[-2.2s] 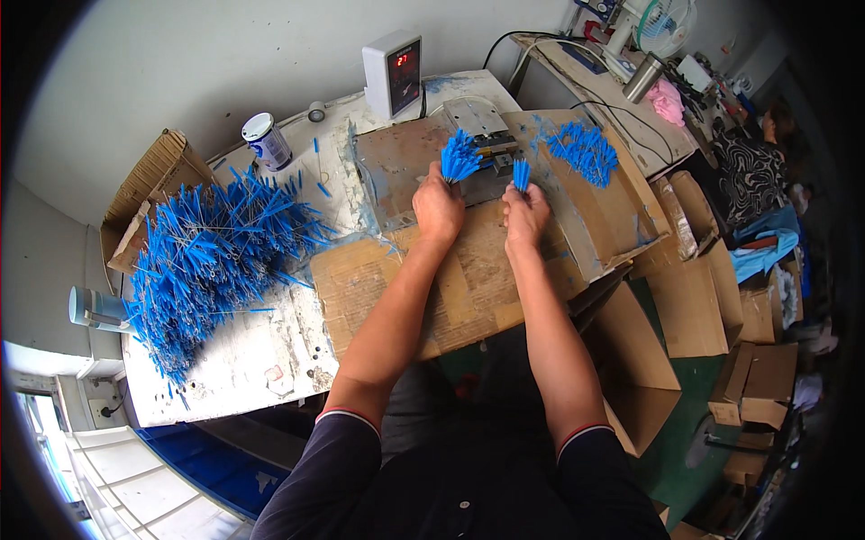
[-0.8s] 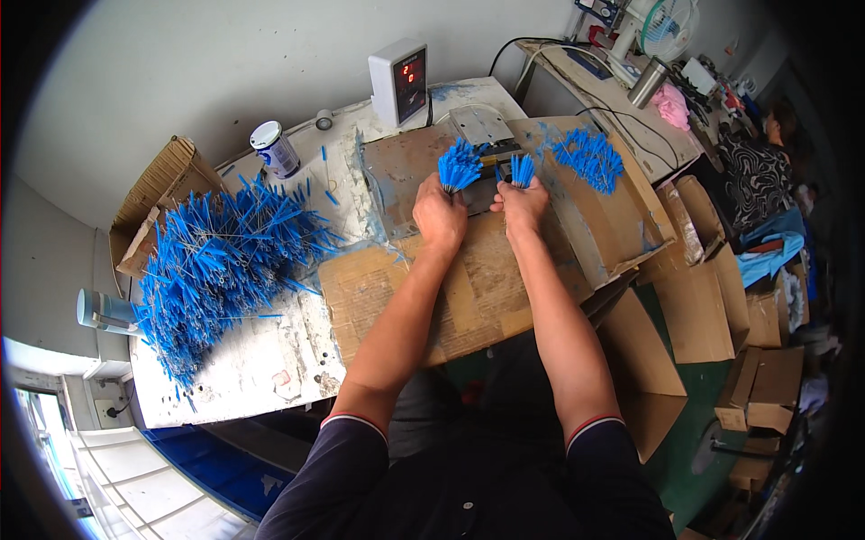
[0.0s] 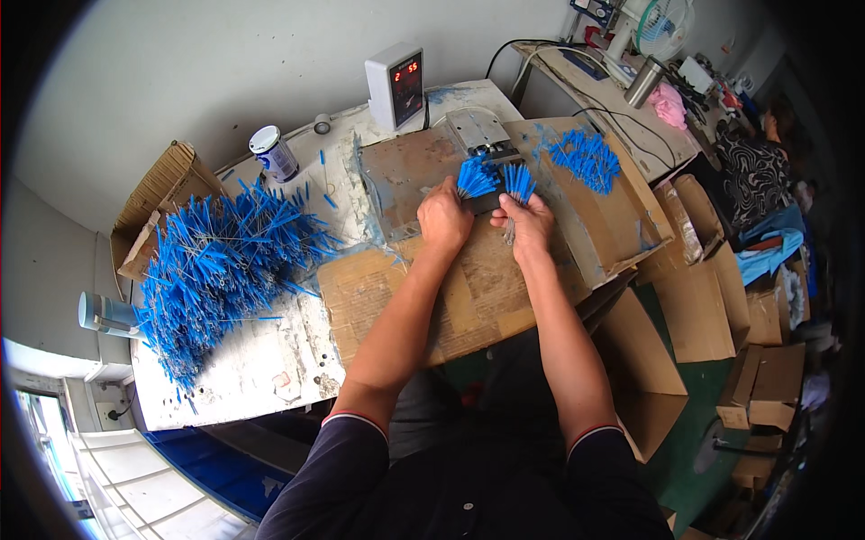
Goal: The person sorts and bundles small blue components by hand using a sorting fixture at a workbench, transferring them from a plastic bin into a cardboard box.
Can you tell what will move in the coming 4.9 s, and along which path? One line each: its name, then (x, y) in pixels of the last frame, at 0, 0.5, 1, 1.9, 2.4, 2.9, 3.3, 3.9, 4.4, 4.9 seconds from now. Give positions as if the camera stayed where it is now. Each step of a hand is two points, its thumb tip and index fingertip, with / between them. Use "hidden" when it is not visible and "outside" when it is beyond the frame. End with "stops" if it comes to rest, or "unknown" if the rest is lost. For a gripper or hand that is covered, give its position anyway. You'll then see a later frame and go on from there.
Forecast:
large bunch of blue-tipped pins: (476, 180) (460, 170) (458, 169) (476, 180) (452, 167) (478, 177) (475, 176) (478, 180) (469, 170) (468, 167)
small bunch of blue-tipped pins: (516, 188) (517, 191) (514, 183) (528, 202) (521, 185) (545, 187) (537, 191) (529, 195) (523, 192) (515, 188)
left hand: (459, 202)/(455, 192) (451, 194)/(443, 189) (451, 191)/(443, 186) (457, 196)/(455, 192) (448, 190)/(440, 185) (458, 198)/(454, 186) stops
right hand: (502, 196)/(506, 194) (502, 200)/(507, 198) (498, 189)/(503, 189) (501, 202)/(514, 205) (497, 189)/(509, 190) (526, 175)/(526, 178) (518, 185)/(526, 185) (514, 201)/(513, 203) (511, 202)/(514, 200) (505, 197)/(507, 199)

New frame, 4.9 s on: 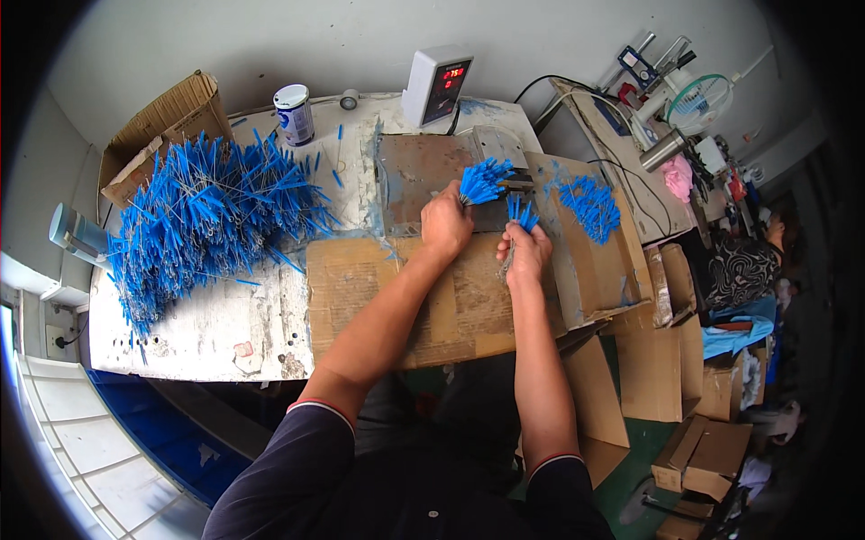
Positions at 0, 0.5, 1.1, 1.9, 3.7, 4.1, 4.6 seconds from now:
large bunch of blue-tipped pins: (482, 184) (471, 176) (458, 172) (488, 189) (491, 193) (471, 179) (479, 182)
left hand: (469, 206)/(461, 194) (477, 193)/(475, 190) (466, 187)/(469, 192) (465, 206)/(463, 191) (464, 206)/(464, 199) (453, 200)/(450, 194) (463, 202)/(457, 195)
right hand: (509, 221)/(511, 225) (496, 216)/(496, 218) (505, 215)/(509, 216) (508, 216)/(515, 218) (503, 217)/(513, 218) (503, 208)/(513, 209) (520, 206)/(523, 208)

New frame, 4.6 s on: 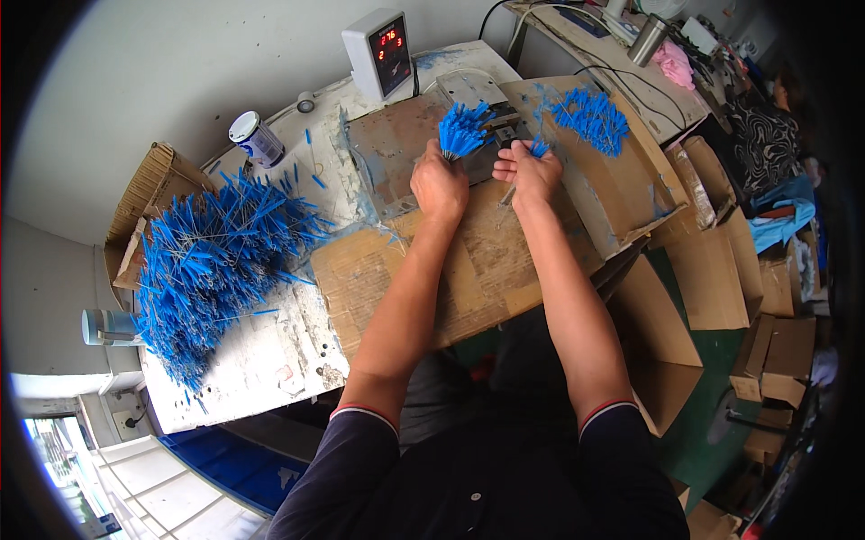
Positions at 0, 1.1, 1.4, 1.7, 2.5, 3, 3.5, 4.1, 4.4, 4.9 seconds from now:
large bunch of blue-tipped pins: (461, 132) (460, 132) (458, 133) (442, 129) (476, 135) (476, 136) (454, 131) (457, 132) (473, 136) (480, 140)
small bunch of blue-tipped pins: (537, 151) (506, 161) (497, 163) (530, 160) (523, 148) (527, 156) (523, 149) (522, 142) (521, 148) (516, 159)
left hand: (452, 158)/(443, 153) (456, 159)/(448, 145) (467, 156)/(460, 141) (455, 147)/(450, 144) (460, 164)/(451, 150) (462, 161)/(454, 149) (445, 157)/(440, 152) (451, 156)/(442, 148) (456, 160)/(450, 153) (456, 164)/(454, 153)
right hand: (513, 142)/(517, 143) (495, 173)/(497, 170) (487, 175)/(488, 172) (506, 172)/(519, 169) (503, 154)/(508, 152) (507, 163)/(513, 162) (499, 157)/(509, 154) (499, 150)/(507, 146) (506, 153)/(510, 152) (504, 168)/(509, 166)

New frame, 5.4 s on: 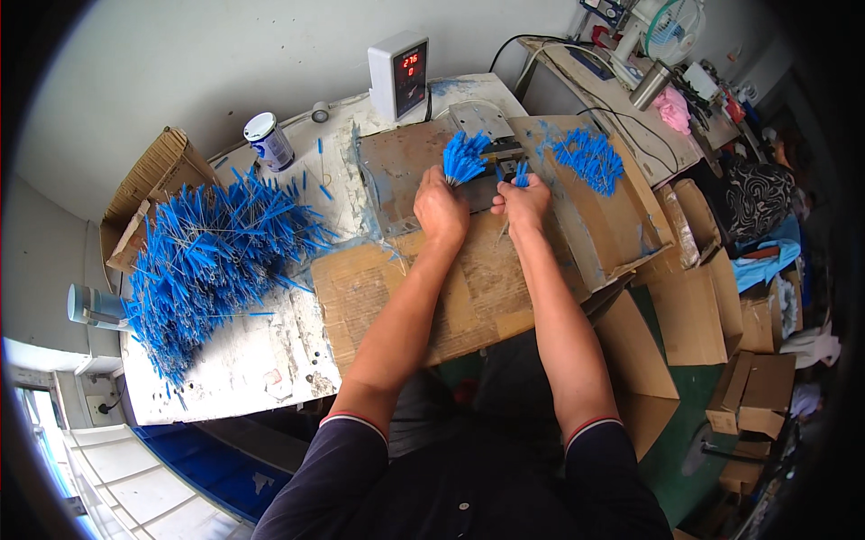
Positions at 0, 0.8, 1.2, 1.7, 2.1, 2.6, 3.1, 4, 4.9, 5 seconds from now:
large bunch of blue-tipped pins: (464, 159) (476, 165) (476, 164) (472, 162) (456, 156) (452, 155) (455, 154) (481, 164) (459, 156) (457, 155)
small bunch of blue-tipped pins: (520, 177) (513, 186) (518, 197) (502, 204) (511, 201) (519, 185) (523, 181) (517, 188) hidden hidden
right hand: (499, 183)/(510, 181) (499, 184)/(520, 165) (501, 186)/(531, 160) (487, 215)/(489, 205) (501, 209)/(505, 206) (501, 184)/(517, 187) (501, 179)/(516, 180) (515, 190)/(521, 183) (511, 231)/(520, 237) (513, 228)/(522, 237)

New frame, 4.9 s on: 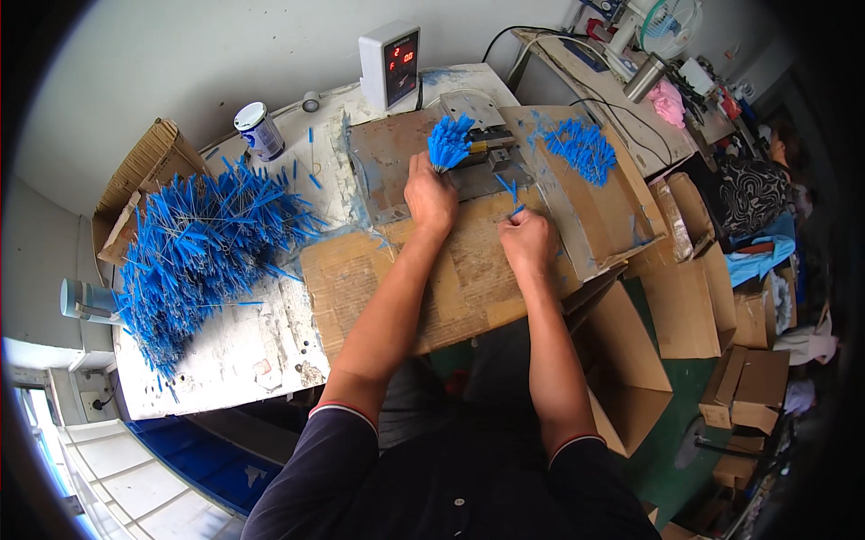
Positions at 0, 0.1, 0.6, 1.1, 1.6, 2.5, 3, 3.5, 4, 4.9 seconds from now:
large bunch of blue-tipped pins: (449, 144) (447, 143) (436, 141) (438, 141) (462, 149) (466, 155) (450, 146) (470, 156) (475, 161) (448, 147)
single blue-tipped pin: (516, 211) (518, 210) (512, 198) (491, 163) hidden hidden hidden hidden hidden hidden
single blue-tipped pin: (515, 190) (515, 190) (515, 190) hidden hidden (495, 182) (489, 166) hidden hidden hidden
single blue-tipped pin: (503, 182) (503, 182) (503, 182) (503, 182) (503, 182) (503, 182) (503, 182) (503, 182) (506, 180) (491, 160)
left hand: (441, 171)/(437, 157) (441, 171)/(436, 157) (437, 167)/(429, 155) (438, 168)/(430, 154) (446, 169)/(443, 159) (444, 178)/(443, 167) (441, 171)/(435, 163) (443, 177)/(443, 169) (448, 181)/(450, 171) (442, 173)/(436, 163)
right hand: (502, 219)/(510, 226) (503, 216)/(512, 225) (509, 208)/(513, 215) (490, 172)/(495, 179) (497, 169)/(501, 175) (500, 196)/(503, 199) (496, 184)/(497, 185) (502, 182)/(505, 183) (508, 201)/(513, 201) (493, 180)/(496, 183)

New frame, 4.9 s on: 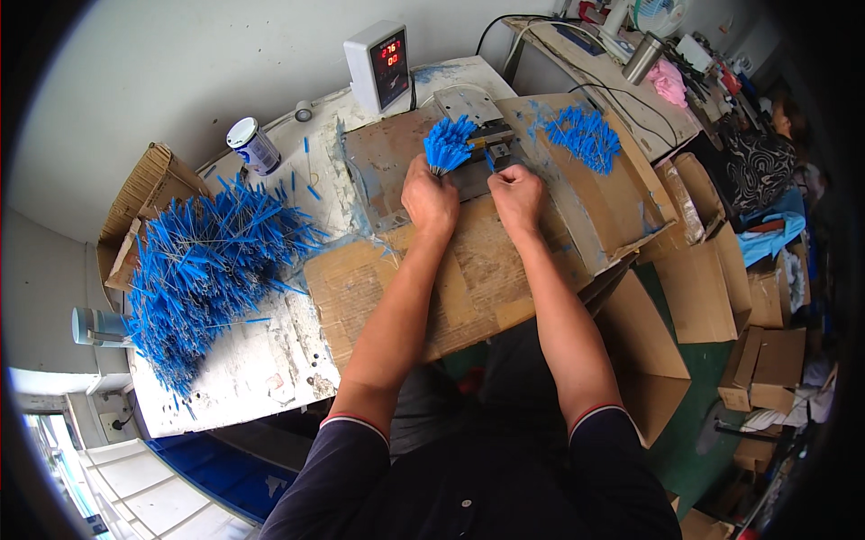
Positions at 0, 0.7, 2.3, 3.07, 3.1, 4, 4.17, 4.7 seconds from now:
large bunch of blue-tipped pins: (447, 147) (462, 158) (506, 191) (510, 196) (510, 196) hidden hidden (482, 186)
left hand: (443, 174)/(436, 164) (443, 179)/(440, 162) (520, 208)/(523, 209) (525, 214)/(522, 218) (524, 213)/(521, 217) (505, 222)/(512, 202) (501, 216)/(504, 192) (483, 215)/(478, 186)
right hand: (496, 177)/(500, 180) (492, 173)/(495, 183) (594, 114)/(541, 116) (495, 160)/(493, 162) (503, 146)/(495, 150) (484, 189)/(489, 171) (466, 206)/(478, 188) (496, 185)/(519, 192)

